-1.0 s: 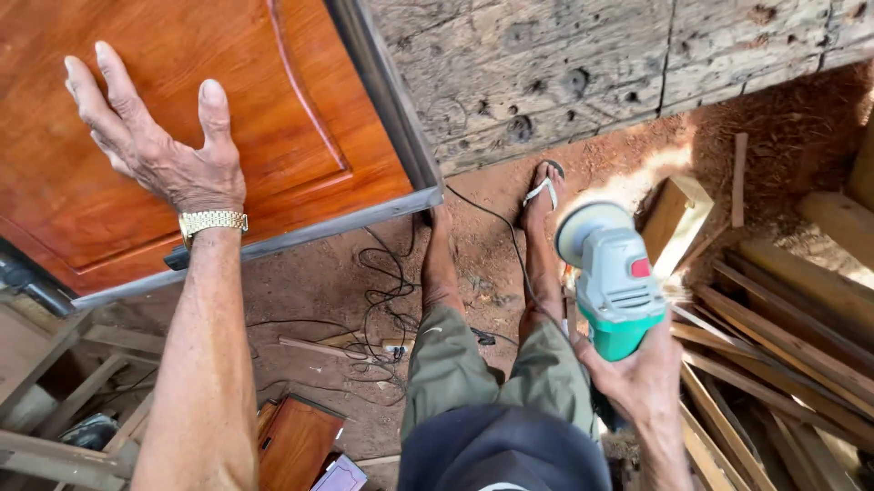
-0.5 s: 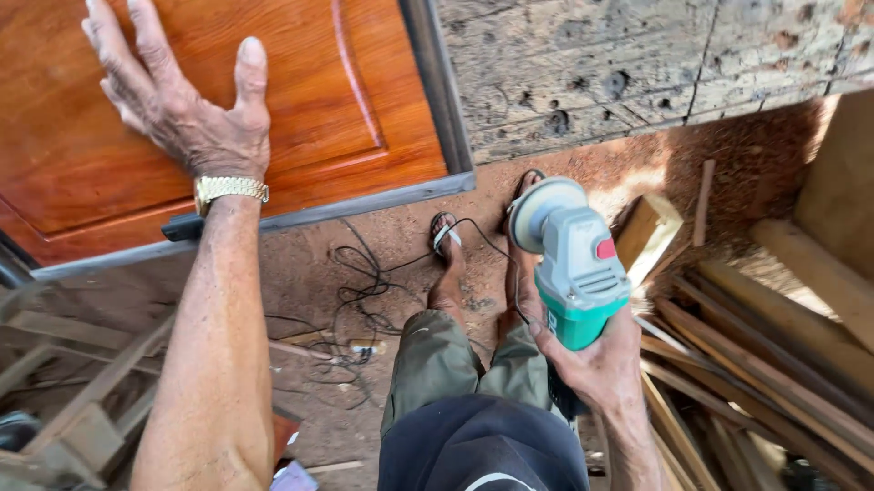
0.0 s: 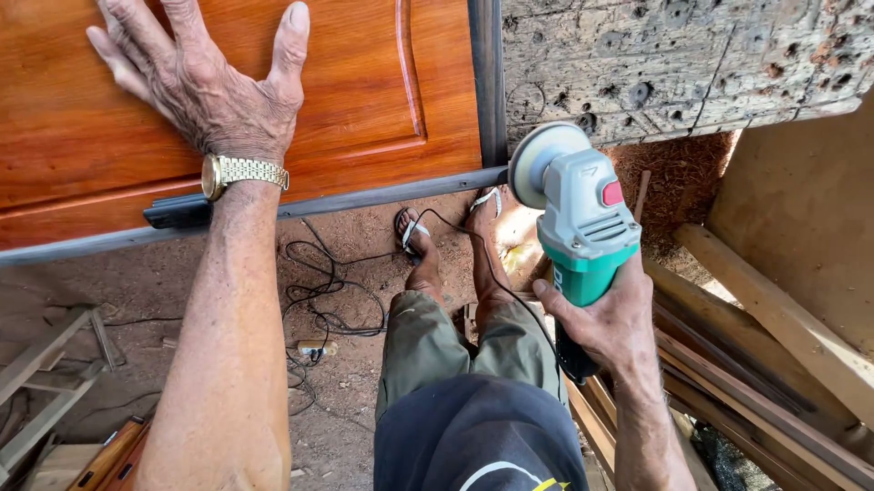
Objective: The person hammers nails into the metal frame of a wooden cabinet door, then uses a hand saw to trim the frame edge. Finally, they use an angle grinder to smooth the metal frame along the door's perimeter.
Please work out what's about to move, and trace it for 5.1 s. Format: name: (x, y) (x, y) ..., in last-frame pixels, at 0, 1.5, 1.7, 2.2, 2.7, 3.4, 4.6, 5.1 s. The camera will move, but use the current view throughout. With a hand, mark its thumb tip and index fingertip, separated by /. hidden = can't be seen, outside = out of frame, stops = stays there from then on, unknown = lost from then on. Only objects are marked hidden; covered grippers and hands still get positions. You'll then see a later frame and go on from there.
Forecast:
green and grey angle grinder: (584, 229) (544, 281) (448, 286) (530, 240) (459, 311) (408, 285) (495, 265) (525, 284)
left hand: (299, 20)/outside (320, 19)/outside (316, 15)/outside outside unknown
right hand: (539, 284)/(593, 229) (522, 330)/(576, 287) (460, 342)/(497, 284) (493, 289)/(551, 246) (435, 349)/(484, 312) (400, 336)/(444, 289) (460, 314)/(523, 284) (488, 324)/(550, 289)

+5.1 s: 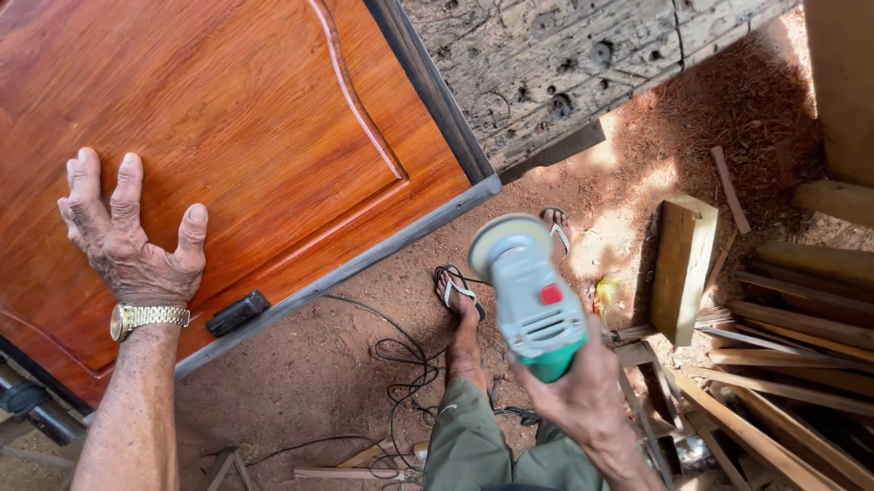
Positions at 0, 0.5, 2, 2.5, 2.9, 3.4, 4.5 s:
green and grey angle grinder: (537, 308) (590, 296) (427, 391) (415, 374) (561, 335) (484, 371) outside
left hand: (202, 212)/(139, 165) (227, 213)/(163, 165) (219, 219)/(119, 176) (218, 241)/(122, 208) (227, 268)/(134, 246) (230, 245)/(139, 220) outside
right hand: (514, 357)/(561, 306) (541, 353)/(608, 302) (460, 452)/(487, 393) (445, 441)/(468, 379) (527, 404)/(597, 362) (490, 439)/(533, 367) outside

